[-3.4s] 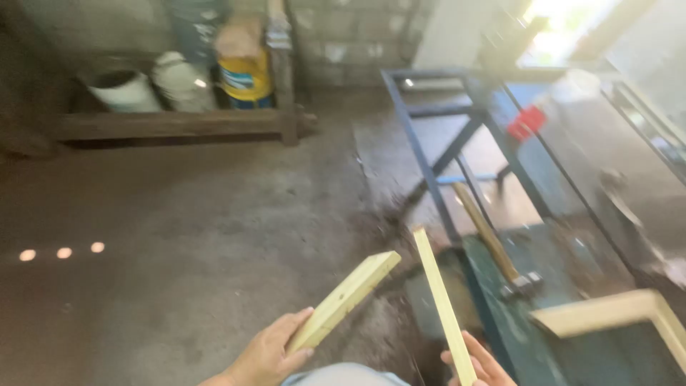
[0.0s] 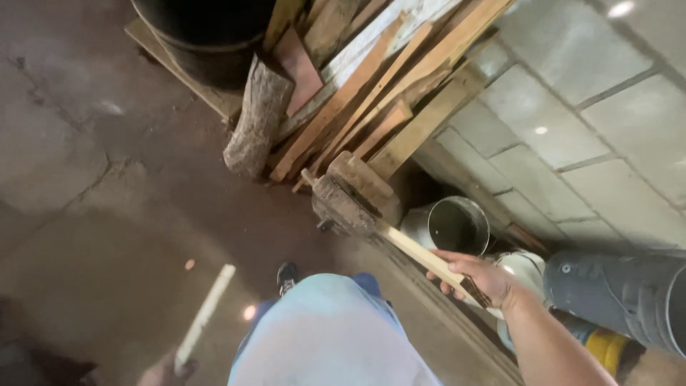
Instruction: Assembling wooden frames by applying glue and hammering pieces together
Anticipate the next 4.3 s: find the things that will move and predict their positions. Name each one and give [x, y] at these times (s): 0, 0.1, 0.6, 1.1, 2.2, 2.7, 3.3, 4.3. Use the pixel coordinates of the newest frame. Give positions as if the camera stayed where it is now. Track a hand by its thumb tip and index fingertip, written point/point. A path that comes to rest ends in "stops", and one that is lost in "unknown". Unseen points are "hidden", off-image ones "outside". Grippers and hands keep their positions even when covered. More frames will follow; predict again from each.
mitered pine strip with a knot: [199, 325] [189, 319] [235, 322] [244, 295] [239, 302] [266, 236] [285, 183] [367, 173]
mitered pine strip with dark-grained end: [418, 254] [413, 245] [404, 215] [413, 210] [378, 191] [377, 202] [368, 194] [388, 204]
left hand: [191, 359]/[181, 345] [189, 353]/[180, 343] [244, 342]/[235, 327] [268, 297]/[261, 294] [259, 301]/[252, 299] [275, 235]/[272, 219] [306, 176]/[308, 163] [397, 175]/[407, 164]
right hand: [449, 267]/[428, 253] [442, 257]/[423, 245] [422, 220]/[407, 214] [438, 231]/[423, 221] [396, 212]/[395, 213] [400, 232]/[401, 217] [396, 225]/[398, 222] [406, 230]/[407, 219]

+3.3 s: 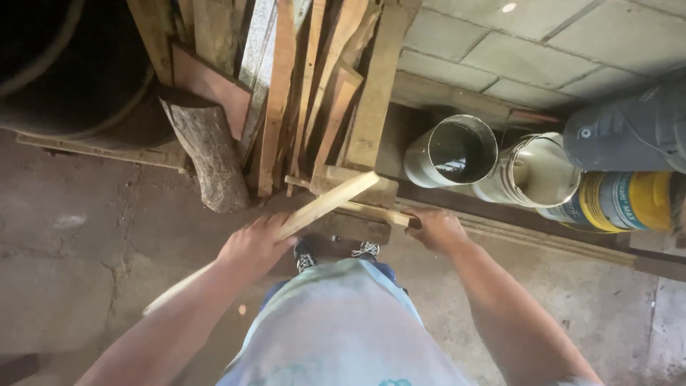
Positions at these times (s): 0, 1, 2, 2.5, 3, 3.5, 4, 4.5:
mitered pine strip with a knot: [277, 233] [348, 165] [351, 168] stops
mitered pine strip with dark-grained end: [364, 210] [385, 209] [389, 209] [390, 209] [387, 207] [384, 208] [379, 211] [386, 204]
left hand: [293, 241]/[287, 221] [381, 166]/[385, 147] [371, 164]/[384, 159] [369, 166]/[381, 158] [370, 154]/[368, 134] [269, 220]/[270, 223] [303, 269]/[302, 252] [321, 236]/[320, 223]
right hand: [409, 230]/[409, 222] [421, 224]/[415, 207] [424, 223]/[418, 208] [425, 221]/[420, 208] [425, 220]/[420, 206] [420, 224]/[417, 210] [415, 230]/[415, 215] [415, 220]/[411, 204]

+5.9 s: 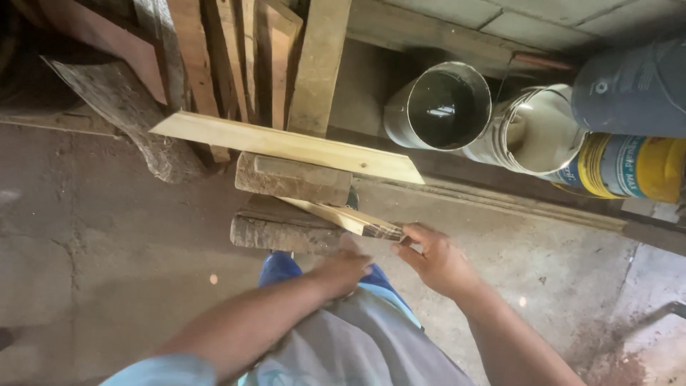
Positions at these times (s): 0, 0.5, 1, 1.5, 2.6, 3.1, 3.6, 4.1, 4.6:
metal vise handle: hidden [358, 258] [350, 261] [352, 244] [345, 240] stops
left hand: [369, 270]/[369, 265] [334, 289]/[337, 263] [227, 297]/[246, 274] [302, 271]/[314, 223] unknown
right hand: [395, 247]/[391, 229] [385, 274]/[386, 257] [362, 268]/[362, 264] [372, 249]/[371, 244] [406, 333]/[414, 322] unknown

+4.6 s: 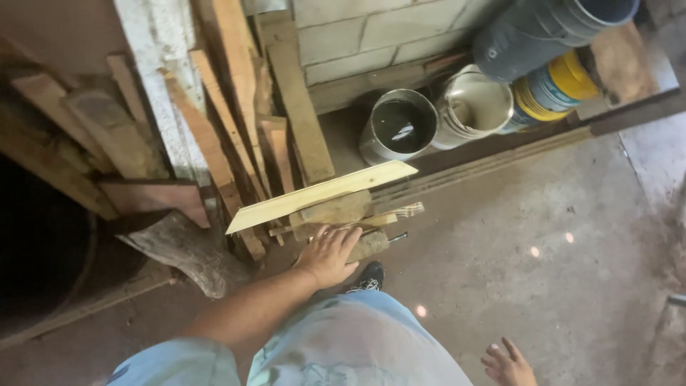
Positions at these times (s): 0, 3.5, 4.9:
left hand: [361, 264]/[361, 228] [676, 223]/[670, 213] unknown

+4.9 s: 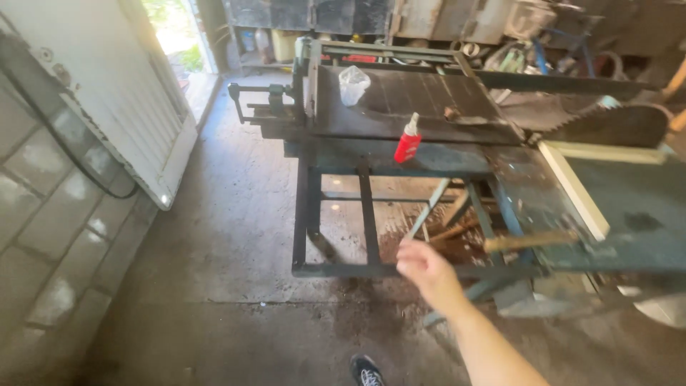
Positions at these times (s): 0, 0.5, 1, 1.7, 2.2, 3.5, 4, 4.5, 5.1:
red glue bottle: [407, 143] [405, 138] [416, 331] hidden hidden hidden hidden hidden hidden
small glue bottle cap: [415, 118] [412, 114] [418, 313] hidden hidden hidden hidden hidden hidden
right hand: [396, 262]/[396, 249] [398, 137]/[405, 134] unknown

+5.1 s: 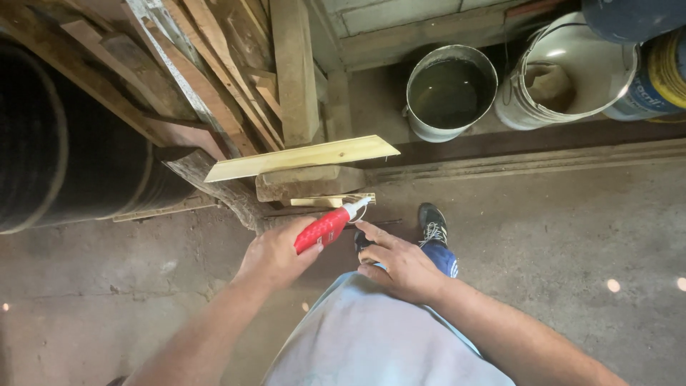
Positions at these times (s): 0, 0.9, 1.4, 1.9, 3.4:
red glue bottle: [325, 228] [307, 232] [309, 233] [319, 230] [274, 335]
left hand: [319, 249]/[317, 221] [300, 253]/[297, 228] [304, 253]/[302, 228] [314, 250]/[311, 224] [265, 361]/[275, 317]
right hand: [360, 269]/[365, 262] [370, 280]/[378, 277] [376, 282]/[383, 279] [376, 285]/[381, 282] [337, 357]/[359, 339]

